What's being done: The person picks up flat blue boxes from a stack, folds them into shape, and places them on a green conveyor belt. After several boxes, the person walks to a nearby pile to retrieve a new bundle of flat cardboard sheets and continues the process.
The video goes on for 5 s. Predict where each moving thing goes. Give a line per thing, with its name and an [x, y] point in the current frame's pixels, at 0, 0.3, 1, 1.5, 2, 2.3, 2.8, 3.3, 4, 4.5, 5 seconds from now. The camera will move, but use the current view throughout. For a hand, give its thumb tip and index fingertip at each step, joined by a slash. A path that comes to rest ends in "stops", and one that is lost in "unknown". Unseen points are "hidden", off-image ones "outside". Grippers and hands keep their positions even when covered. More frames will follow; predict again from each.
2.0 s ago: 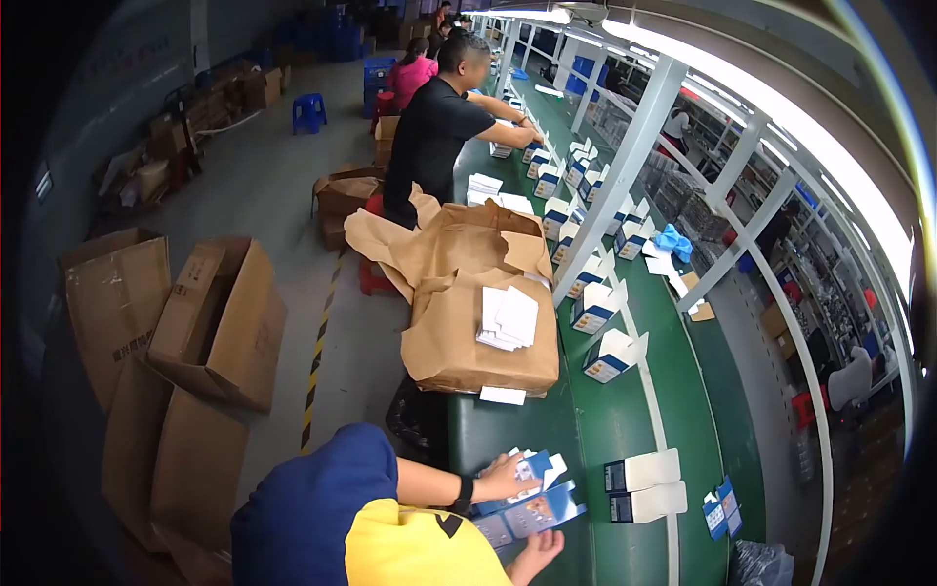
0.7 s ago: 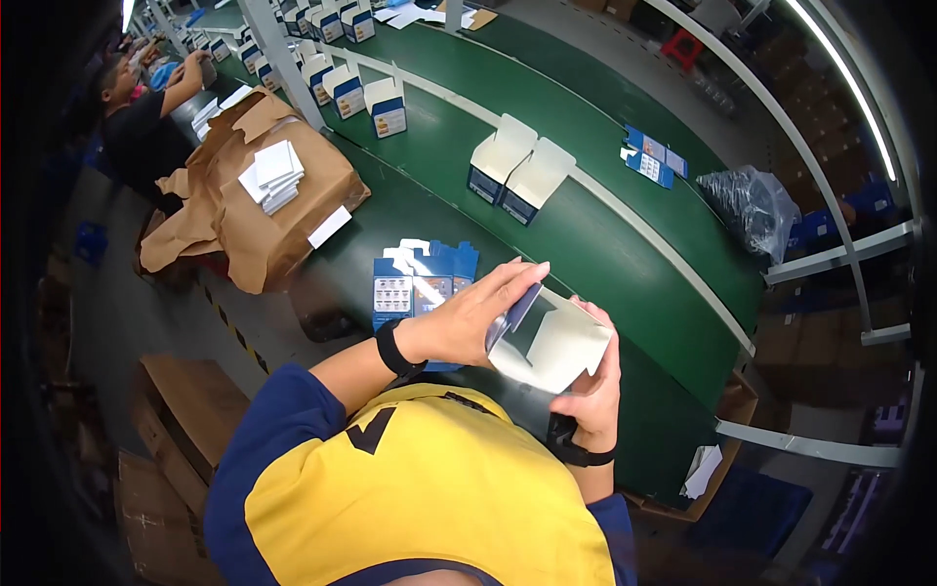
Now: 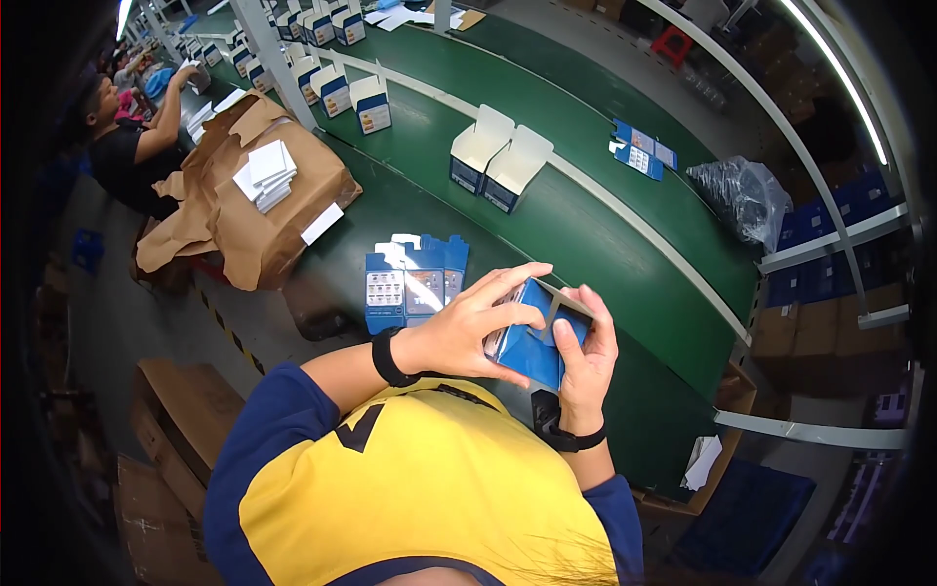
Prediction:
blue folding carton: [542, 334] [521, 330] [547, 333] [521, 244] [585, 223] [559, 192] stops
blue folding carton: [416, 284] [416, 284] [416, 284] [416, 284] [416, 284] [414, 282] [419, 270] [490, 279] [530, 233] [555, 214] [548, 183]
left hand: [523, 388]/[543, 328] [515, 388]/[530, 303] [528, 390]/[545, 289] [514, 321]/[558, 343] [410, 308]/[382, 260] [400, 301]/[370, 259] [434, 266]/[431, 236] [490, 385]/[542, 315] [503, 334]/[533, 270] [518, 360]/[543, 298] [509, 366]/[545, 268]
right hand: [562, 328]/[581, 278] [535, 333]/[550, 287] [610, 306]/[585, 274] [586, 288]/[549, 288] [574, 259]/[607, 244] [461, 311]/[480, 292] [471, 325]/[483, 287] [508, 328]/[597, 274] [545, 320]/[589, 268] [571, 305]/[581, 263] [527, 311]/[544, 262]

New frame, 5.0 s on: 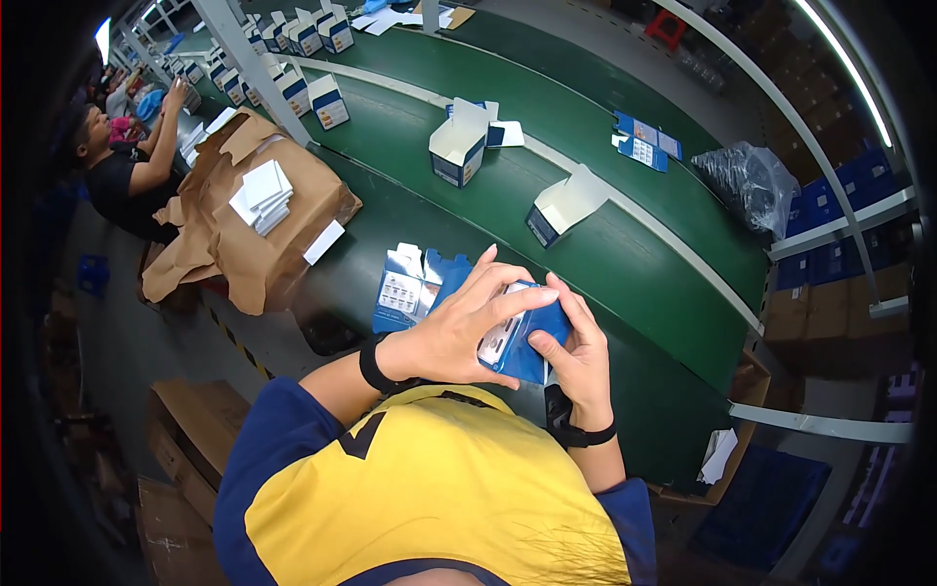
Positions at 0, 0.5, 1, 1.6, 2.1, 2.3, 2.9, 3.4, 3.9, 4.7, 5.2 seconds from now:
blue folding carton: [527, 334] [520, 332] [553, 345] [596, 237] [568, 222] stops
blue folding carton: [419, 290] [419, 290] [419, 290] [419, 290] [431, 310] [433, 307] [507, 311] [579, 339] [576, 357] [574, 366] [545, 365]
left hand: [518, 388]/[549, 294] [519, 384]/[536, 266] [535, 385]/[560, 297] [413, 307]/[387, 266] [415, 310]/[398, 297] [417, 287]/[404, 293] [502, 278]/[494, 246] [523, 372]/[554, 288] [523, 349]/[537, 267] [540, 396]/[568, 335] [530, 395]/[560, 309]
right hand: [532, 335]/[548, 282] [518, 322]/[530, 279] [625, 299]/[610, 262] [589, 264]/[636, 238] [460, 314]/[479, 296] [467, 316]/[492, 291] [500, 349]/[541, 292] [563, 357]/[639, 283] [575, 410]/[598, 291] [591, 342]/[606, 285] [539, 334]/[550, 283]

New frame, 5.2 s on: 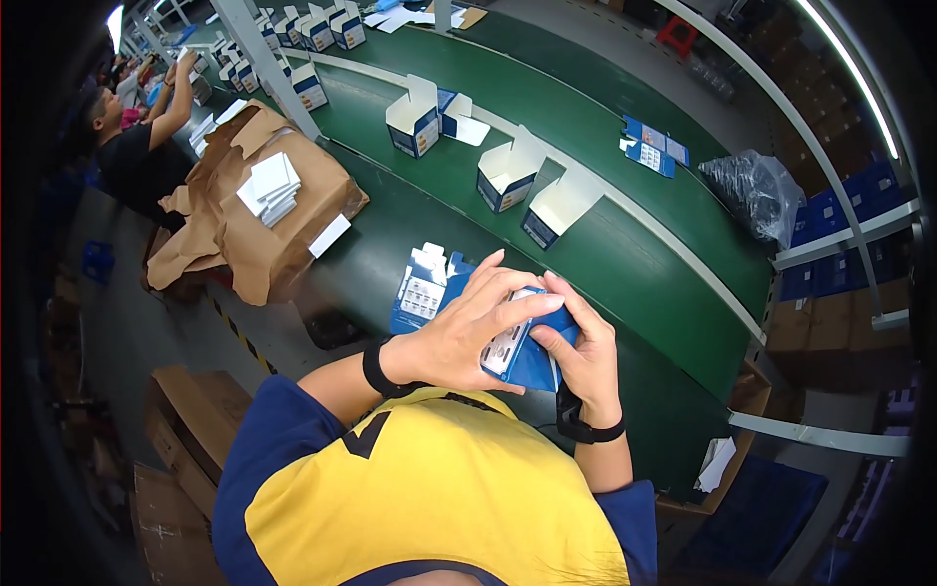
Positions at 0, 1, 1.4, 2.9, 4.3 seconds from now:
blue folding carton: [527, 340] [589, 232] [555, 207] stops
blue folding carton: [430, 293] [430, 293] [433, 299] [579, 334] [579, 347]
left hand: [525, 390]/[556, 300] [452, 286]/[444, 223] [419, 319]/[400, 286] [521, 339]/[548, 258] [529, 378]/[570, 306]
right hand: [536, 328]/[548, 277] [577, 271]/[620, 241] [542, 280]/[580, 264] [555, 391]/[632, 284] [537, 332]/[562, 274]

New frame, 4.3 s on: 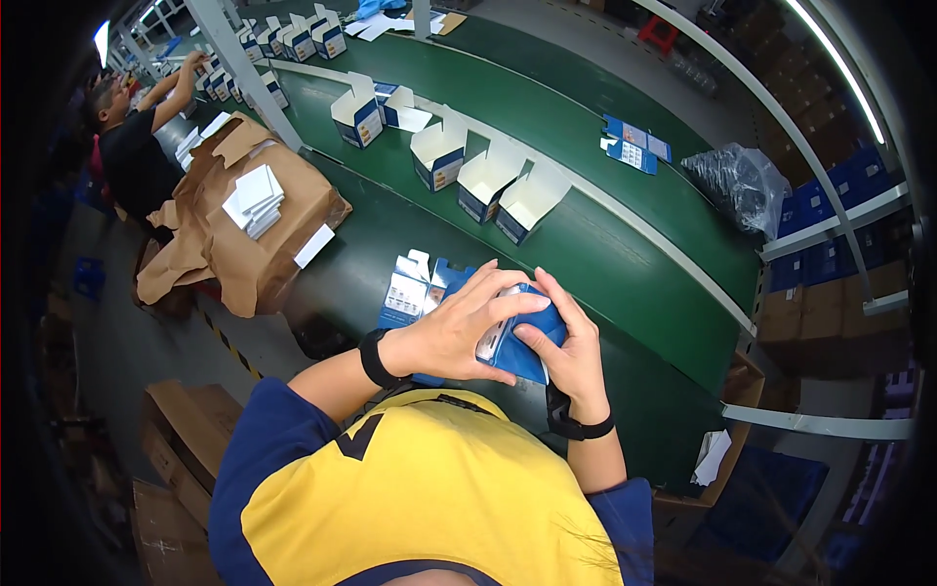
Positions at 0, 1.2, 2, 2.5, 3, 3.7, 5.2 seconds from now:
blue folding carton: [521, 334] [520, 379] [505, 320] [541, 202] [475, 197] stops
blue folding carton: [420, 293] [420, 293] [420, 293] [420, 293] [426, 308] [479, 317] [489, 347]
left hand: [511, 377]/[546, 302] [521, 407]/[544, 299] [514, 360]/[551, 360] [415, 316]/[391, 269] [421, 311]/[400, 291] [499, 383]/[530, 320] [510, 393]/[525, 302]
right hand: [517, 331]/[539, 272] [553, 339]/[566, 285] [588, 295]/[573, 278] [544, 239]/[583, 212] [454, 332]/[482, 305] [508, 332]/[573, 270] [513, 344]/[535, 289]

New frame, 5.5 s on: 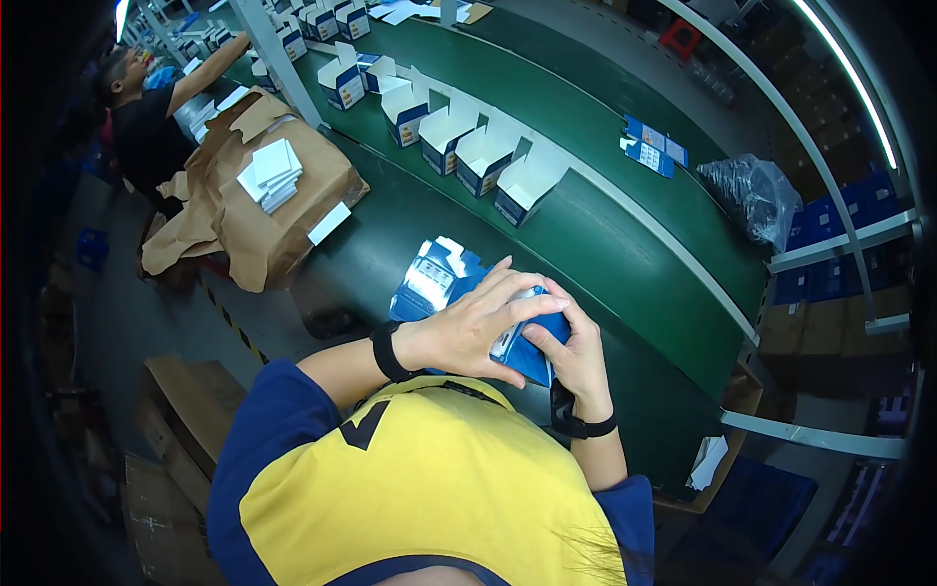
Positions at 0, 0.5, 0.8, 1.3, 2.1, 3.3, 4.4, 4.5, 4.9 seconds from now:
blue folding carton: [530, 337] [533, 345] [540, 358] [516, 300] [530, 187] stops
blue folding carton: [435, 284] [435, 284] [435, 284] [435, 284] [456, 302] [482, 304] [560, 315] stops
left hand: [524, 386]/[562, 307] [512, 392]/[541, 311] [531, 399]/[554, 302] [515, 338]/[538, 348] [438, 306]/[417, 278] [512, 272]/[515, 267] [523, 361]/[555, 314] [528, 366]/[559, 320] [532, 369]/[554, 298]
right hand: [525, 328]/[543, 278] [582, 310]/[580, 277] [565, 320]/[580, 277] [574, 299]/[554, 281] [483, 310]/[494, 294] [509, 303]/[548, 263] [565, 318]/[600, 262] [597, 326]/[615, 262] [560, 322]/[593, 262]

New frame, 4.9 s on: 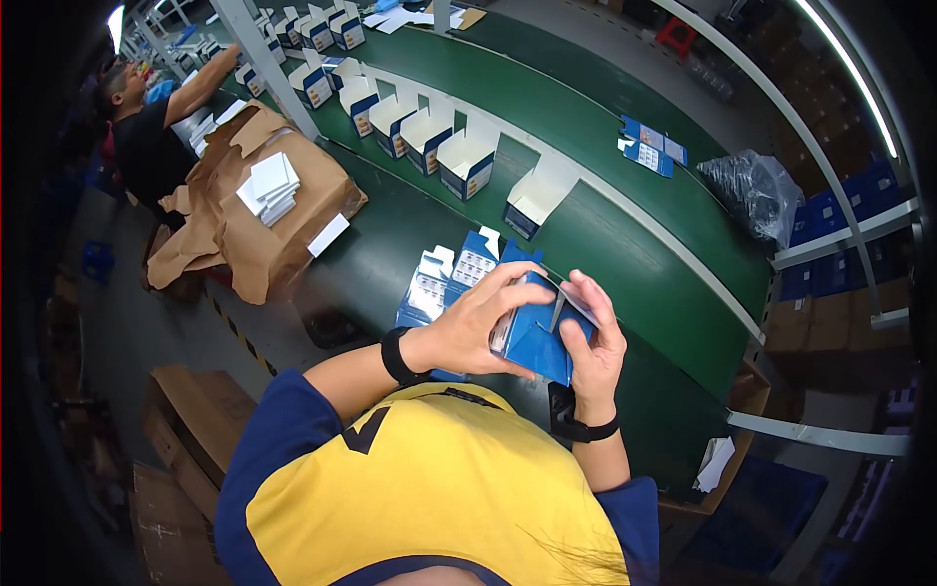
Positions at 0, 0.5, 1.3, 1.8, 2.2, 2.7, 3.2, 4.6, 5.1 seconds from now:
blue folding carton: [545, 330] [531, 333] [565, 368] [580, 228] stops
blue folding carton: [488, 259] [488, 259] [488, 259] [495, 289] [496, 289] [518, 302] [553, 323] [534, 334] [528, 340]
left hand: [530, 378]/[549, 305] [513, 376]/[556, 293] [528, 373]/[577, 333] [466, 287]/[452, 256] [478, 271]/[462, 263] [500, 265]/[497, 254] [524, 358]/[537, 286] [527, 382]/[558, 304] [524, 385]/[547, 295]
right hand: [557, 329]/[590, 267] [529, 330]/[546, 275] [606, 297]/[597, 273] [577, 258]/[626, 233] [519, 302]/[528, 297] [508, 335]/[534, 306] [545, 366]/[605, 292] [540, 337]/[559, 288] [541, 332]/[555, 287]

